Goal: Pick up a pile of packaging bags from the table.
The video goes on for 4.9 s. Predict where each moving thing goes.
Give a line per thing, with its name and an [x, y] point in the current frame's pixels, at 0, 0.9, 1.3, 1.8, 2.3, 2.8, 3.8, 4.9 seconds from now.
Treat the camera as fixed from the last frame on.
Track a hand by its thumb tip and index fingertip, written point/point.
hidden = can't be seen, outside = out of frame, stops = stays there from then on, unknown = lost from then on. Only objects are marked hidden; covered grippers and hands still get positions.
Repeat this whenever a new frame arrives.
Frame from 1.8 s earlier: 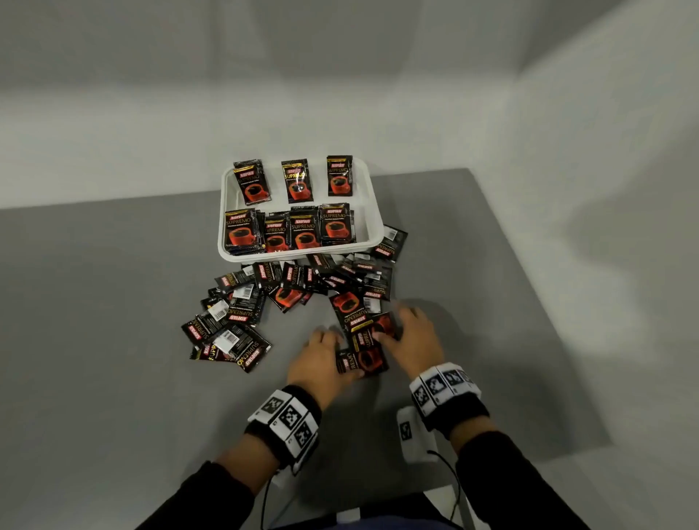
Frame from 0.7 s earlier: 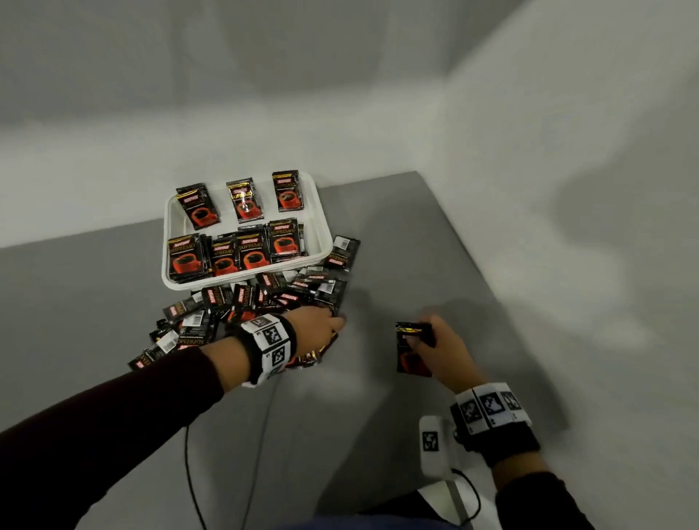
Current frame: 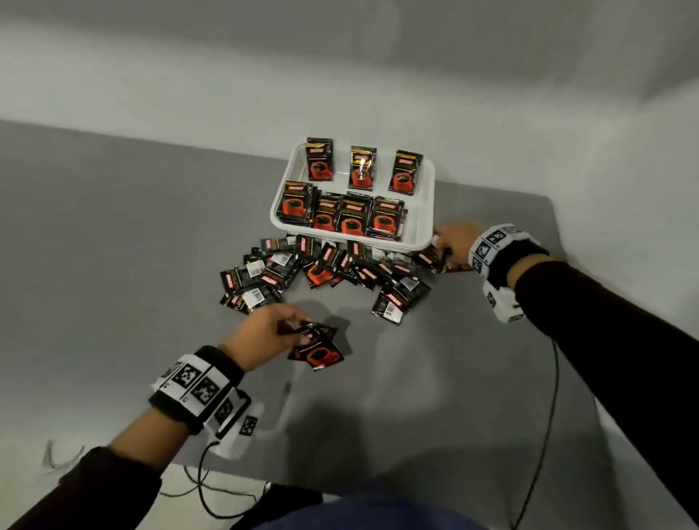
bunch of black coffee sachets: [316, 345] [348, 353] [309, 343] [260, 354] [254, 359] [300, 337] [214, 360] [188, 347]
left hand: [306, 339]/[312, 323] [331, 340]/[343, 329] [309, 307]/[320, 292] [253, 309]/[272, 306] [255, 318]/[267, 310] [301, 306]/[315, 310] [216, 326]/[231, 312] [188, 313]/[205, 314]
right hand: [449, 261]/[443, 260] [362, 332]/[370, 324] [299, 345]/[309, 330] [384, 312]/[387, 299] [373, 336]/[379, 312] [306, 346]/[306, 316] [284, 312]/[288, 298] [240, 330]/[248, 317]

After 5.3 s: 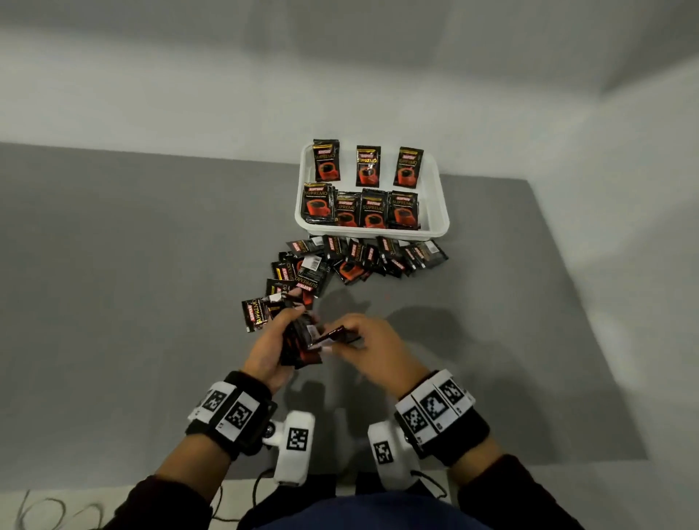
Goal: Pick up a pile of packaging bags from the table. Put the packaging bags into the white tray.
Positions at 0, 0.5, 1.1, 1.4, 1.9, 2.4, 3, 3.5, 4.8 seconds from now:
bunch of black coffee sachets: [300, 341] [305, 313] [300, 243] [359, 165] [361, 192] [361, 209] [341, 205] [350, 208] [358, 206]
black coffee sachet with barcode: hidden [416, 204] [376, 203] [384, 202] stops
left hand: [306, 307]/[315, 303] [310, 283]/[310, 271] [324, 232]/[308, 220] [376, 173]/[355, 156] [376, 194]/[351, 181] [357, 176]/[344, 163] [325, 221]/[336, 192] [337, 217]/[339, 193] [347, 206]/[352, 190]
right hand: [325, 346]/[322, 333] [405, 225]/[420, 199] [372, 215]/[376, 184] [405, 205]/[413, 189] [415, 217]/[416, 195] [406, 201]/[402, 185] [350, 222]/[350, 195] [351, 225]/[350, 202] [356, 220]/[360, 189]

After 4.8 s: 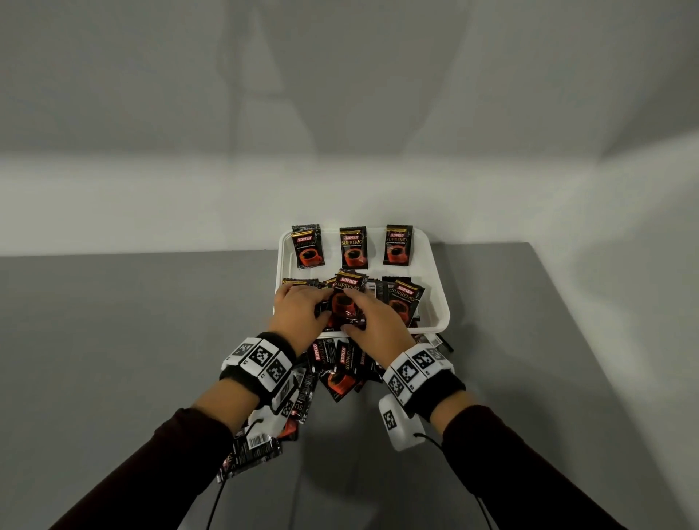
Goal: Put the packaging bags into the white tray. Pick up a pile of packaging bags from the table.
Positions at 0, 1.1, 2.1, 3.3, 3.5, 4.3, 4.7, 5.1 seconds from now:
stack of black coffee sachets: [278, 424] [278, 424] [281, 417] [301, 418] [299, 408] [383, 447] [414, 448] [412, 447]
left hand: [330, 307]/[334, 286] [319, 313]/[312, 286] [246, 435]/[255, 416] [266, 439]/[280, 389] [263, 430]/[275, 398] [377, 448]/[397, 386] [281, 486]/[264, 428] [332, 471]/[355, 441]
right hand: [341, 325]/[343, 286] [372, 323]/[372, 315] [292, 440]/[296, 411] [328, 412]/[326, 381] [333, 399]/[340, 385] [350, 468]/[346, 425] [398, 457]/[394, 416] [406, 438]/[388, 431]

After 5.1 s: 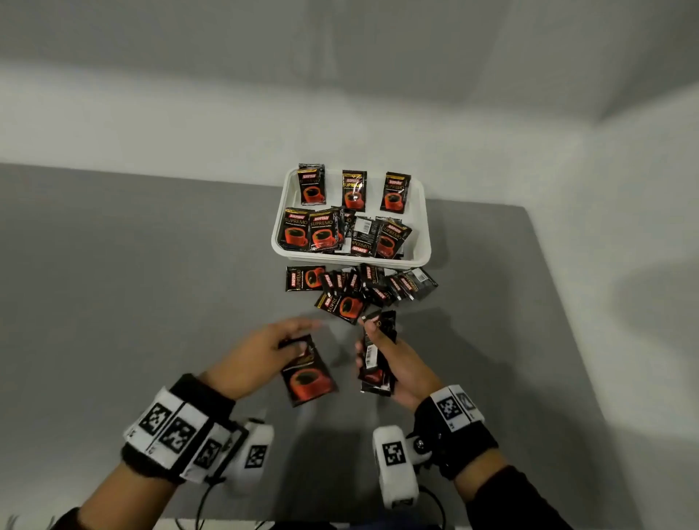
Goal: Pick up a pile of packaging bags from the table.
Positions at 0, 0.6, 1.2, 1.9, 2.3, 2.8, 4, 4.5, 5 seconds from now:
stack of black coffee sachets: [378, 353] [423, 349] [440, 352] [402, 337] [465, 258] [415, 221] [408, 248] [408, 240] [408, 240]
pile of black coffee sachets: [363, 286] [363, 286] [363, 286] [363, 286] [363, 286] [363, 286] [363, 286] [363, 286] [346, 284]
left hand: [304, 346]/[325, 325] [335, 295]/[334, 288] [325, 318]/[316, 284] [398, 299]/[386, 306] [408, 236]/[418, 221] [394, 245]/[391, 221] [402, 244]/[395, 220] [292, 248]/[300, 239] [336, 281]/[311, 266]
right hand: [366, 322]/[355, 326] [394, 348]/[403, 319] [414, 340]/[425, 327] [377, 335]/[396, 299] [443, 248]/[455, 233] [399, 218]/[423, 188] [399, 231]/[401, 228] [418, 292]/[415, 276] [370, 308]/[379, 267]

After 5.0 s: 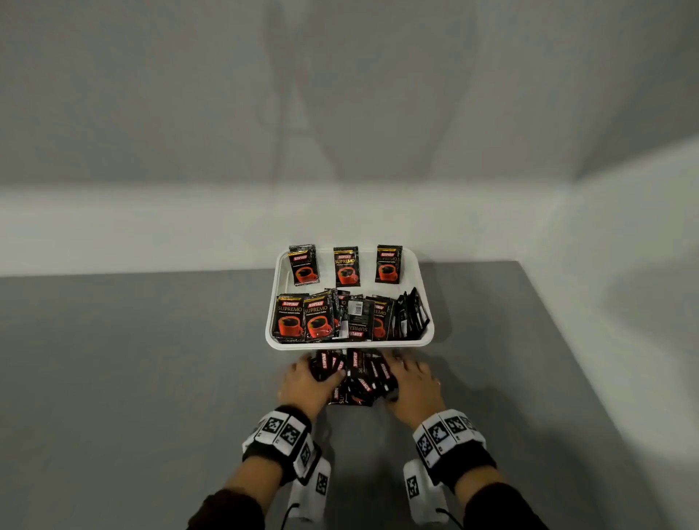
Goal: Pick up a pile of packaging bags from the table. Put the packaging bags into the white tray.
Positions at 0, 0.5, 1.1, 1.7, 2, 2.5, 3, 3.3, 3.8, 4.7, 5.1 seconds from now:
pile of black coffee sachets: [353, 376] [347, 432] [338, 474] [359, 463] [368, 465] [370, 471] [382, 461] [392, 462] [394, 457] [385, 439] [388, 391]
left hand: [340, 370]/[312, 353] [333, 440]/[326, 403] [331, 476]/[324, 434] [388, 481]/[354, 421] [388, 479]/[363, 427] [386, 496]/[373, 435] [372, 482]/[376, 430] [387, 486]/[390, 440] [388, 481]/[383, 440] [387, 461]/[384, 416] [381, 409]/[384, 384]
right hand: [381, 397]/[385, 347] [360, 482]/[360, 416] [355, 503]/[351, 440] [345, 493]/[353, 441] [349, 495]/[358, 437] [350, 518]/[358, 446] [378, 496]/[377, 450] [391, 483]/[402, 464] [390, 481]/[397, 437] [383, 459]/[395, 419] [393, 405]/[394, 376]

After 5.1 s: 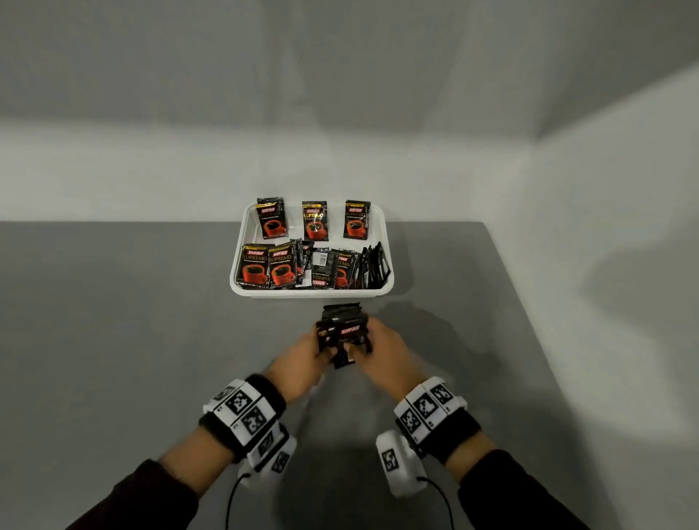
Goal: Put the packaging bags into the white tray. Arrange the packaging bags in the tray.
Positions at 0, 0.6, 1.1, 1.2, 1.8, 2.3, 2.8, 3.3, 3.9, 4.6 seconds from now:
pile of black coffee sachets: [343, 331] [361, 208] [359, 217] [358, 222] [355, 231] stops
left hand: [335, 345]/[339, 324] [350, 214]/[355, 215] [353, 225]/[349, 226] [350, 229]/[344, 234] [257, 247]/[273, 237] [264, 262]/[272, 242] [268, 273]/[274, 254] [269, 277]/[274, 258] [259, 283]/[275, 253] [268, 281]/[285, 249]
right hand: [347, 343]/[350, 319] [372, 216]/[369, 219] [363, 218]/[367, 221] [370, 213]/[375, 209] [338, 273]/[335, 259] [277, 272]/[265, 255] [288, 275]/[287, 261] [292, 281]/[285, 268] [301, 275]/[283, 257] [286, 284]/[282, 266]

